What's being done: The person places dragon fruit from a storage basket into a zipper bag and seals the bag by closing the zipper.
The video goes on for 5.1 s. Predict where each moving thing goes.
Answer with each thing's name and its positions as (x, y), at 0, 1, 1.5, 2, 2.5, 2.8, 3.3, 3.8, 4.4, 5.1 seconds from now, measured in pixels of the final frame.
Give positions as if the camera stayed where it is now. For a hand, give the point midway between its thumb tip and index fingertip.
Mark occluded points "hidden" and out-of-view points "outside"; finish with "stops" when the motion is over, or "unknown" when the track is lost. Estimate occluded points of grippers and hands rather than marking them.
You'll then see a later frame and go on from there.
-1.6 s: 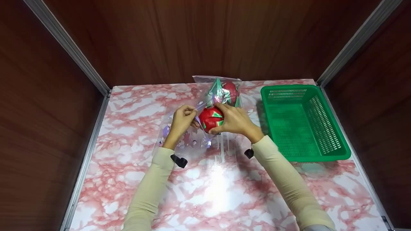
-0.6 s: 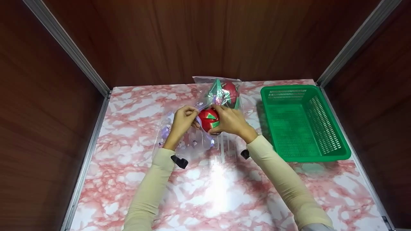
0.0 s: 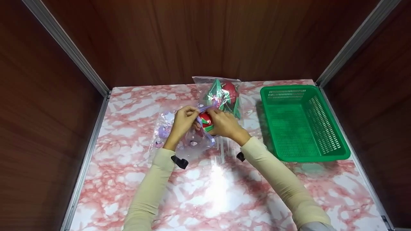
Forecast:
red and green dragon fruit: (205, 122) (202, 129) stops
patterned bag with purple zipper: (182, 131) (182, 131) (182, 131) (183, 131) (184, 131) (184, 132) (184, 132) (185, 132) (189, 131) (191, 139)
left hand: (203, 110) (204, 111) (204, 111) (205, 110) (204, 109) (203, 108) (203, 108) (201, 102) (215, 102) (213, 112)
right hand: (210, 121) (206, 124) (207, 123) (207, 122) (212, 117) (216, 128) (207, 138) (207, 138) (211, 139) (214, 140)

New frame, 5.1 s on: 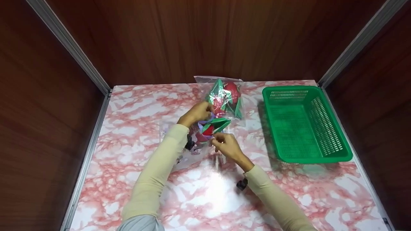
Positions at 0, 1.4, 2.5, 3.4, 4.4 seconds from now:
red and green dragon fruit: (206, 131) (199, 137) (206, 129) (208, 132) (209, 134)
patterned bag with purple zipper: (192, 139) (205, 132) (212, 121) (213, 122) (217, 122)
left hand: (214, 112) (193, 97) (179, 98) (184, 96) (248, 83)
right hand: (215, 140) (237, 118) (252, 98) (251, 100) (249, 100)

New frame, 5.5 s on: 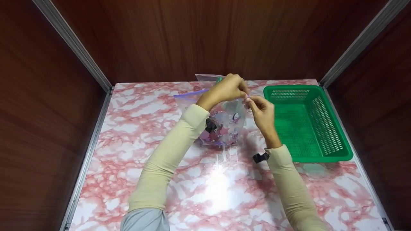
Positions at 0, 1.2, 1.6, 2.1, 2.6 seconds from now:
left hand: (251, 94) (243, 93) (238, 94) (230, 94) (223, 95)

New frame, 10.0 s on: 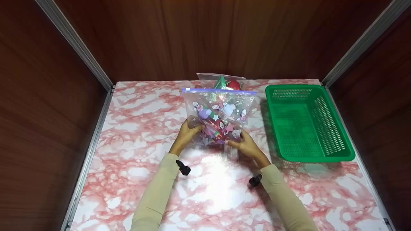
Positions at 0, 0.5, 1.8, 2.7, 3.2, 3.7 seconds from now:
red and green dragon fruit: (215, 128) (212, 122) (190, 114) (182, 112) stops
patterned bag with purple zipper: (218, 116) (214, 109) (187, 97) (181, 99) (180, 100) (179, 102)
left hand: (205, 121) (202, 118) (180, 107) (168, 109) stops
right hand: (232, 131) (228, 126) (207, 110) (199, 106) (197, 106) (196, 110)

